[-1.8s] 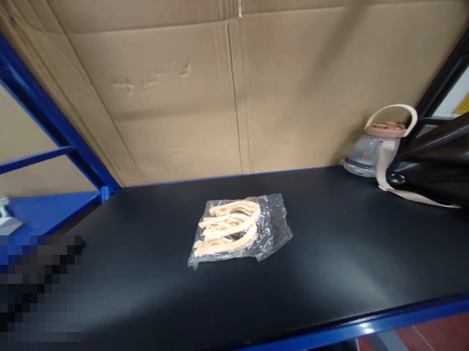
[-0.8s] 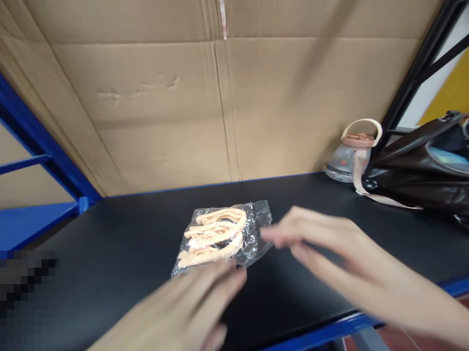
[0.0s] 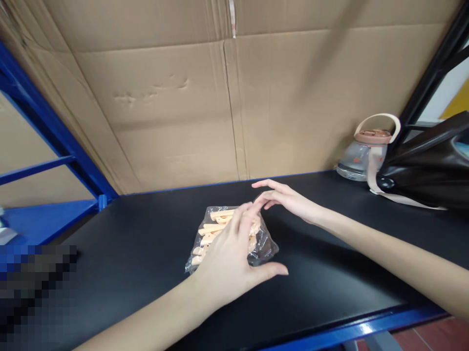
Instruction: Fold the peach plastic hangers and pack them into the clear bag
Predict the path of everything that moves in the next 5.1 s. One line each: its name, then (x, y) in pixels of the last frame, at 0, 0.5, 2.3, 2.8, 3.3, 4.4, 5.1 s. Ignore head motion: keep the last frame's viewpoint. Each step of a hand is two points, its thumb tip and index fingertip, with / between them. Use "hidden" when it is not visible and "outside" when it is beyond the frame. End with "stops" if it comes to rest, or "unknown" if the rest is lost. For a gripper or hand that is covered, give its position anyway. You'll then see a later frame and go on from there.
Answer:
clear plastic bag: (233, 237) (229, 236) (223, 238) (222, 241) (232, 239) (236, 220) (224, 173)
bunch of peach folded hangers: (218, 230) (218, 230) (218, 230) (218, 230) (218, 230) (228, 218) (245, 196)
left hand: (283, 268)/(267, 214) (252, 270)/(288, 257) unknown
right hand: (262, 196)/(251, 189) (255, 216)/(245, 215) (249, 229)/(239, 215) (250, 229)/(239, 212) (280, 182)/(273, 168) (268, 213)/(279, 205) (266, 208)/(261, 192)

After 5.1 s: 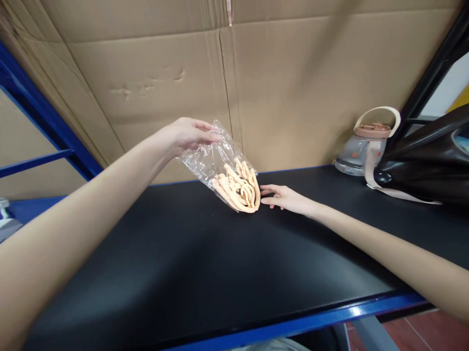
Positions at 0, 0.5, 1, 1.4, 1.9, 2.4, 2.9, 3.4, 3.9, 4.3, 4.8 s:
clear plastic bag: (218, 166) (236, 106) (329, 168) (342, 190) stops
peach folding hanger: hidden (259, 211) (273, 213) (270, 214) (262, 218) (261, 223) (229, 203) (210, 226) (194, 228) (192, 229) (180, 238)
bunch of peach folded hangers: (238, 188) (232, 195) stops
small peach hanger end piece: hidden hidden hidden hidden hidden hidden (303, 148) (291, 141) (290, 171) (289, 188) (289, 203)
left hand: (220, 141)/(218, 134) (211, 80)/(222, 72) (279, 232)/(270, 216) (268, 215)/(258, 215) (247, 219)/(250, 225) (235, 223)/(229, 230) (220, 218)/(215, 224) (258, 195)/(257, 192) (241, 222)/(244, 225) (247, 226)/(245, 237) (242, 231)/(237, 240)
right hand: (261, 201)/(257, 186) (282, 147)/(286, 132) (336, 152)/(354, 137) (275, 223)/(277, 214) (262, 223)/(269, 217) (274, 212)/(269, 189) (293, 173)/(291, 179) (286, 160)/(300, 173) (259, 212)/(261, 218) (262, 225)/(266, 236) (284, 207)/(287, 216)

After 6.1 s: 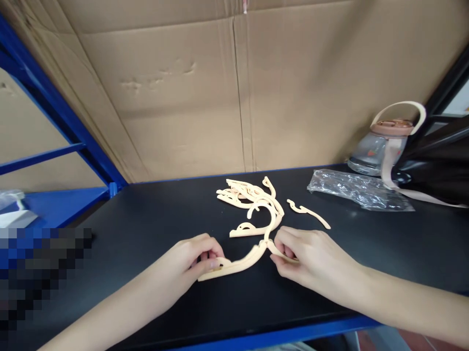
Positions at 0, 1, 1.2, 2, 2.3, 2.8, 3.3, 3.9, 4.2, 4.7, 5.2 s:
peach folding hanger: (265, 244) (344, 232) (353, 237) (369, 245) (354, 235) (331, 248) (336, 245) (309, 223) (307, 223) (302, 212) (300, 187)
small peach hanger end piece: hidden (245, 218) (250, 219) (276, 220) (277, 203) (305, 217) stops
left hand: (220, 251)/(221, 260) (274, 237)/(272, 247) (277, 239)/(276, 249) (303, 249)/(301, 260) (295, 221)/(286, 232) (336, 238)/(320, 243) (326, 261)/(318, 267) (318, 221)/(319, 251) (313, 223)/(311, 247) (294, 211)/(297, 229) (294, 191)/(292, 193)
right hand: (283, 253)/(291, 260) (289, 246)/(286, 258) (291, 248)/(292, 260) (308, 266)/(318, 272) (311, 278)/(312, 278) (307, 277)/(295, 283) (339, 247)/(356, 259) (314, 214)/(310, 225) (307, 217)/(308, 222) (302, 205)/(301, 210) (300, 182)/(298, 187)

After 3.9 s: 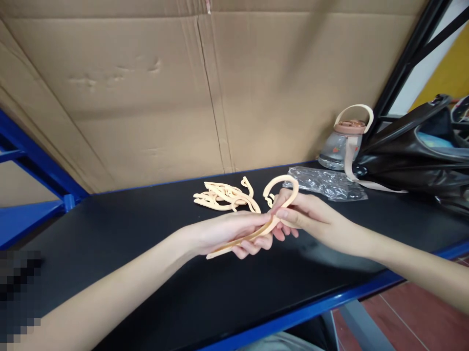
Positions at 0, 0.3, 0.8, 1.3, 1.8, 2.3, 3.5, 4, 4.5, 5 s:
peach folding hanger: (273, 221) (272, 221) (269, 210) (266, 187) (280, 192) (296, 196) (289, 200) (278, 204) hidden hidden
peach folding hanger: (254, 207) (254, 207) (254, 207) (254, 207) (254, 207) (254, 207) (254, 207) (254, 207) (254, 207) (237, 196)
bunch of peach folded hangers: (220, 196) (220, 196) (220, 196) (220, 196) (220, 196) (220, 196) (220, 196) (220, 196) (210, 206) (192, 213)
left hand: (280, 218)/(283, 246) (276, 220)/(277, 243) (260, 210)/(266, 227) (261, 191)/(259, 193) (256, 199)/(255, 204) (294, 219)/(291, 226) (294, 192)/(291, 198) (264, 192)/(260, 197) (225, 200)/(224, 204) (227, 156)/(223, 137)
right hand: (275, 212)/(274, 223) (270, 215)/(272, 220) (266, 205)/(267, 209) (265, 182)/(264, 187) (271, 174)/(272, 184) (286, 188)/(293, 201) (290, 208)/(296, 211) (281, 202)/(285, 200) (270, 205)/(270, 207) (232, 179)/(233, 183)

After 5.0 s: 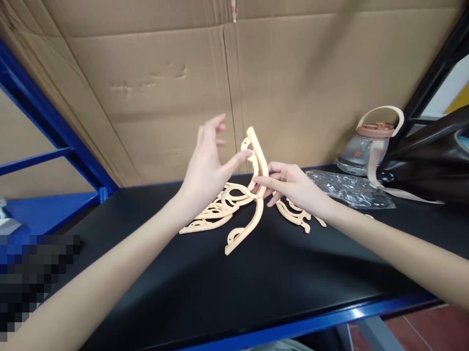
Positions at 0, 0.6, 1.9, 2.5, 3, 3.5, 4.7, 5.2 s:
peach folding hanger: (259, 195) (280, 227) (289, 217) (294, 178) (266, 167) (214, 192) (202, 230) (202, 211)
left hand: (251, 156)/(247, 138) (250, 186)/(253, 187) (275, 186)/(297, 207) (287, 192)/(290, 210) (274, 194)/(281, 201) (254, 198)/(258, 221) (257, 237)/(256, 246) (260, 224)/(261, 225)
right hand: (254, 179)/(254, 183) (265, 205)/(261, 188) (302, 164)/(305, 165) (299, 166)/(292, 148) (291, 181)/(299, 167) (286, 181)/(289, 191) (279, 230)/(282, 239) (277, 220)/(279, 226)

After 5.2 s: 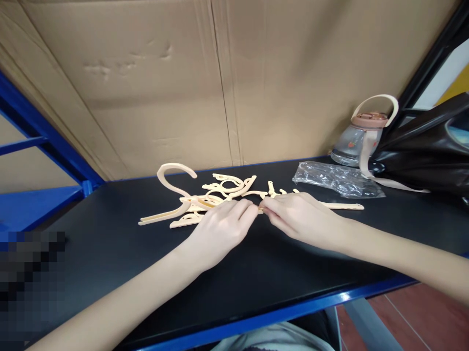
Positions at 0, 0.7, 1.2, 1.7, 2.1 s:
peach folding hanger: (191, 203) (201, 208) (260, 199) (263, 192) (251, 192)
left hand: (251, 215)/(253, 217) (267, 232)/(273, 229) (307, 295)/(330, 297) (254, 204)/(255, 203) (277, 212)/(266, 230)
right hand: (269, 211)/(271, 217) (290, 186)/(289, 193) (260, 218)/(267, 231) (260, 192)/(265, 204) (262, 198)/(269, 210)

